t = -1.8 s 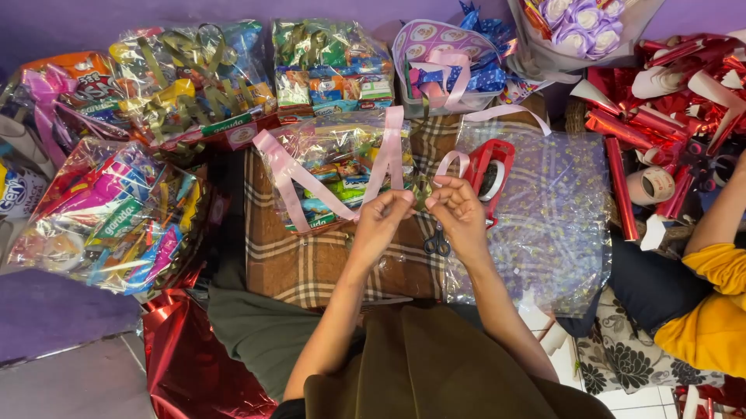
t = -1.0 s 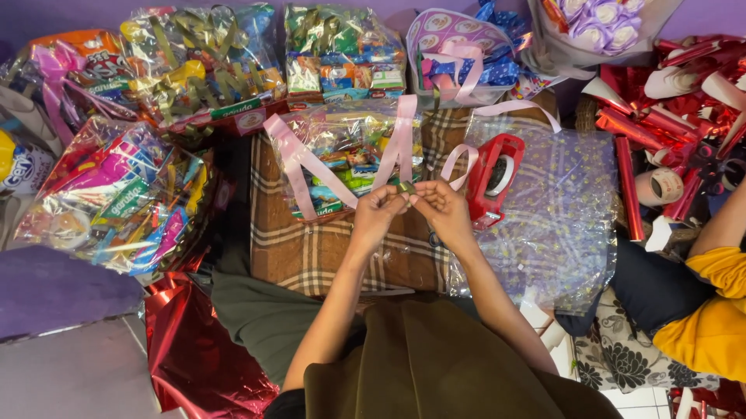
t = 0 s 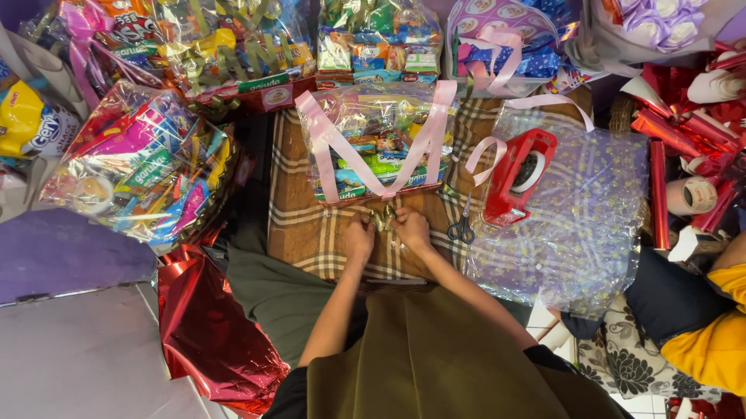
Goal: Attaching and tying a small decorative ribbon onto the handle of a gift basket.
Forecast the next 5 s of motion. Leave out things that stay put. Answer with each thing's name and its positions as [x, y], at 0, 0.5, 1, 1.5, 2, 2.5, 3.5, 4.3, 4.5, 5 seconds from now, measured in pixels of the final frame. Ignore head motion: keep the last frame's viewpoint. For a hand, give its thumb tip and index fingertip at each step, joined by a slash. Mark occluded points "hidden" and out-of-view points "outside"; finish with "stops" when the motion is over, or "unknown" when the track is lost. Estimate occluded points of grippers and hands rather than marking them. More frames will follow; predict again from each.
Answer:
small olive-green ribbon bow: [384, 214] [392, 210] [404, 199] [407, 196] [409, 197] [409, 200] [415, 192] [419, 184] stops
left hand: [373, 225]/[369, 223] [377, 219]/[373, 218] [397, 204]/[395, 195] [401, 204]/[399, 191] [412, 198]/[408, 179] [406, 187]/[406, 173] [411, 192]/[408, 192] [409, 192]/[413, 193] [409, 191]/[414, 194] [418, 195]/[415, 191]
right hand: [390, 222]/[396, 217] [408, 214]/[410, 209] [407, 205]/[412, 199] [411, 199]/[416, 194] [411, 200]/[414, 193] [410, 205]/[412, 192] [429, 191]/[426, 185] stops

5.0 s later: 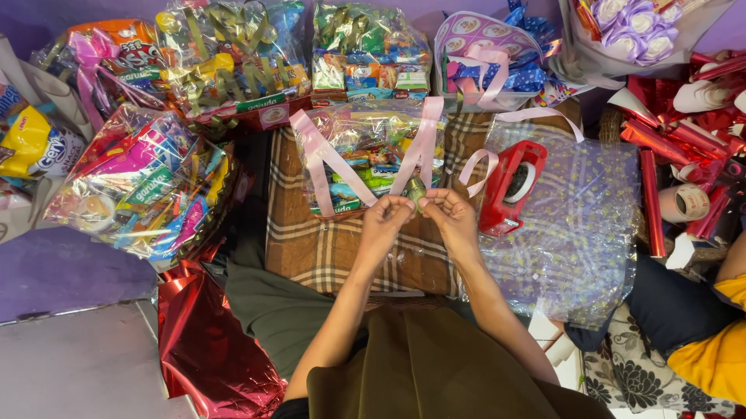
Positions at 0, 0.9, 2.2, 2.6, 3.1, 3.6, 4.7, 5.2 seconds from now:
left hand: [413, 206]/[411, 203] [407, 203]/[408, 199] [407, 198]/[414, 193] [406, 199]/[408, 193] [405, 201]/[407, 199] [399, 196]/[399, 191] [406, 201]/[402, 195] [400, 202]/[401, 198]

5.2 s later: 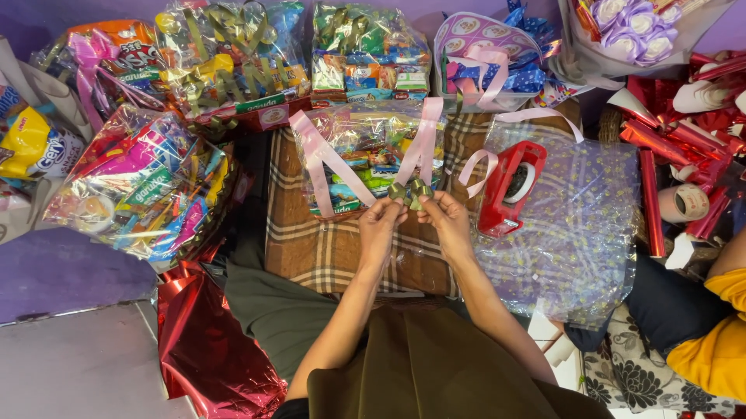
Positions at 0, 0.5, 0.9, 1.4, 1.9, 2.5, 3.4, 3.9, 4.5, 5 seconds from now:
small olive-green ribbon bow: [409, 196] [393, 221] [382, 223] [379, 221] [383, 218] [383, 220] [381, 218] [385, 224] stops
olive-green ribbon strip: hidden hidden [444, 205] [444, 205] [444, 205] [444, 205] [435, 199] [428, 215] [460, 231] [463, 211]
left hand: [400, 202]/[401, 198] [378, 234]/[376, 232] [365, 235]/[366, 232] [368, 237]/[365, 233] [385, 247]/[393, 230] [378, 246]/[380, 239] [393, 248]/[397, 237] [422, 231]/[425, 226] [454, 232]/[460, 240] [470, 230]/[468, 226]
right hand: [421, 199]/[420, 197] [410, 225]/[413, 221] [391, 230]/[396, 225] [393, 230]/[396, 223] [403, 224]/[403, 217] [406, 225]/[404, 221] [432, 220]/[433, 203] [419, 263]/[418, 258] [461, 217]/[457, 220] [463, 207]/[460, 202]

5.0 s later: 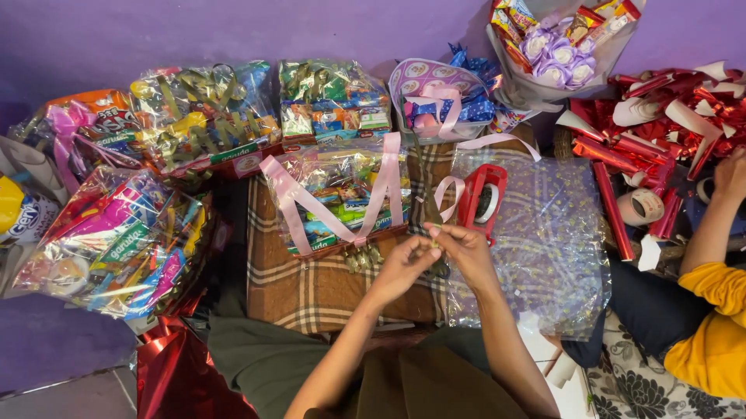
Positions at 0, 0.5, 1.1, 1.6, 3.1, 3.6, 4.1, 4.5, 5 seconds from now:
olive-green ribbon strip: [431, 236] [442, 215] [432, 234] [449, 238] [435, 215] [433, 222] [426, 231] [423, 233] [414, 238]
left hand: [439, 253]/[438, 250] [425, 235]/[428, 225] [418, 236]/[430, 241] [444, 261]/[445, 257] [423, 239]/[428, 230] [425, 238]/[427, 237] [416, 249]/[416, 245] [414, 248]/[416, 245] [408, 242]/[413, 243]
right hand: [430, 232]/[428, 228] [454, 218]/[445, 196] [435, 230]/[430, 228] [450, 232]/[452, 230] [432, 217]/[436, 212] [431, 222]/[433, 215] [424, 230]/[424, 222] [425, 232]/[425, 224] [421, 233]/[426, 228]

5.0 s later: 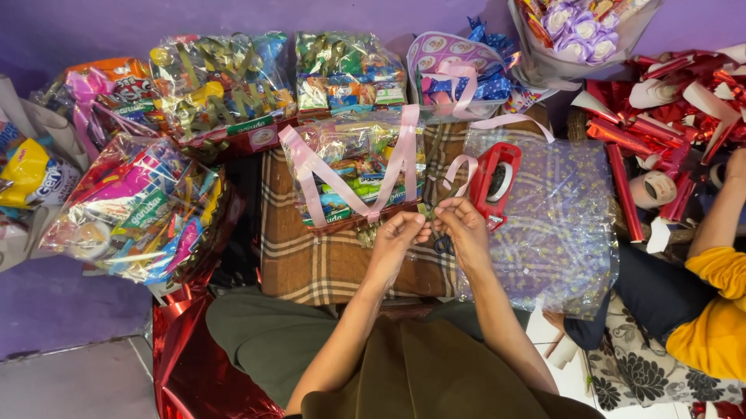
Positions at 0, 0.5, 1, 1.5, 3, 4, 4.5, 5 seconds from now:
small olive-green ribbon bow: [367, 234] [367, 234] [367, 234] [367, 234] [367, 234] [370, 227] [371, 225] [410, 194]
olive-green ribbon strip: [428, 214] [409, 208] [430, 200] [434, 192] [433, 189] [439, 198] [437, 195] [433, 181]
left hand: [422, 218]/[426, 219] [401, 207]/[407, 208] [423, 223]/[426, 211] [423, 208]/[429, 204] [423, 213]/[421, 209] [392, 242]/[391, 232] [387, 242]/[383, 225] [406, 198]/[406, 189]
right hand: [435, 210]/[440, 205] [420, 231]/[421, 224] [443, 206]/[439, 202] [427, 213]/[426, 204] [428, 208]/[431, 206] [440, 207]/[440, 208] [440, 206]/[440, 208] [433, 212]/[435, 212]

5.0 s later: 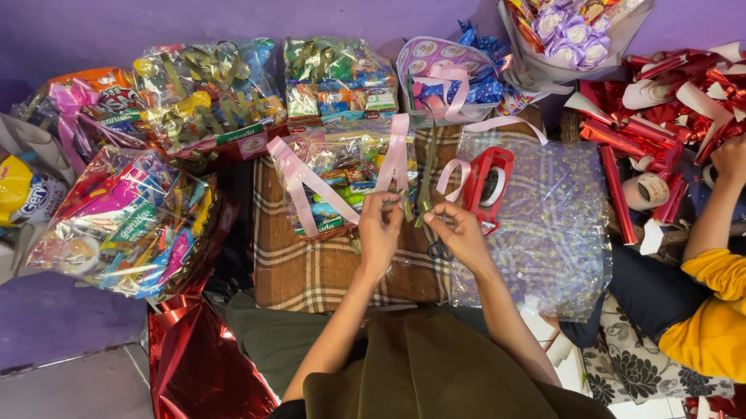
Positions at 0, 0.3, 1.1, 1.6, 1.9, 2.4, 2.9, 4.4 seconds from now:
left hand: [399, 207]/[398, 198] [397, 207]/[390, 189] [402, 207]/[393, 192] [400, 208]/[392, 193] [402, 210]/[397, 195] [408, 212]/[400, 196] [406, 209]/[398, 197] [411, 218]/[407, 202]

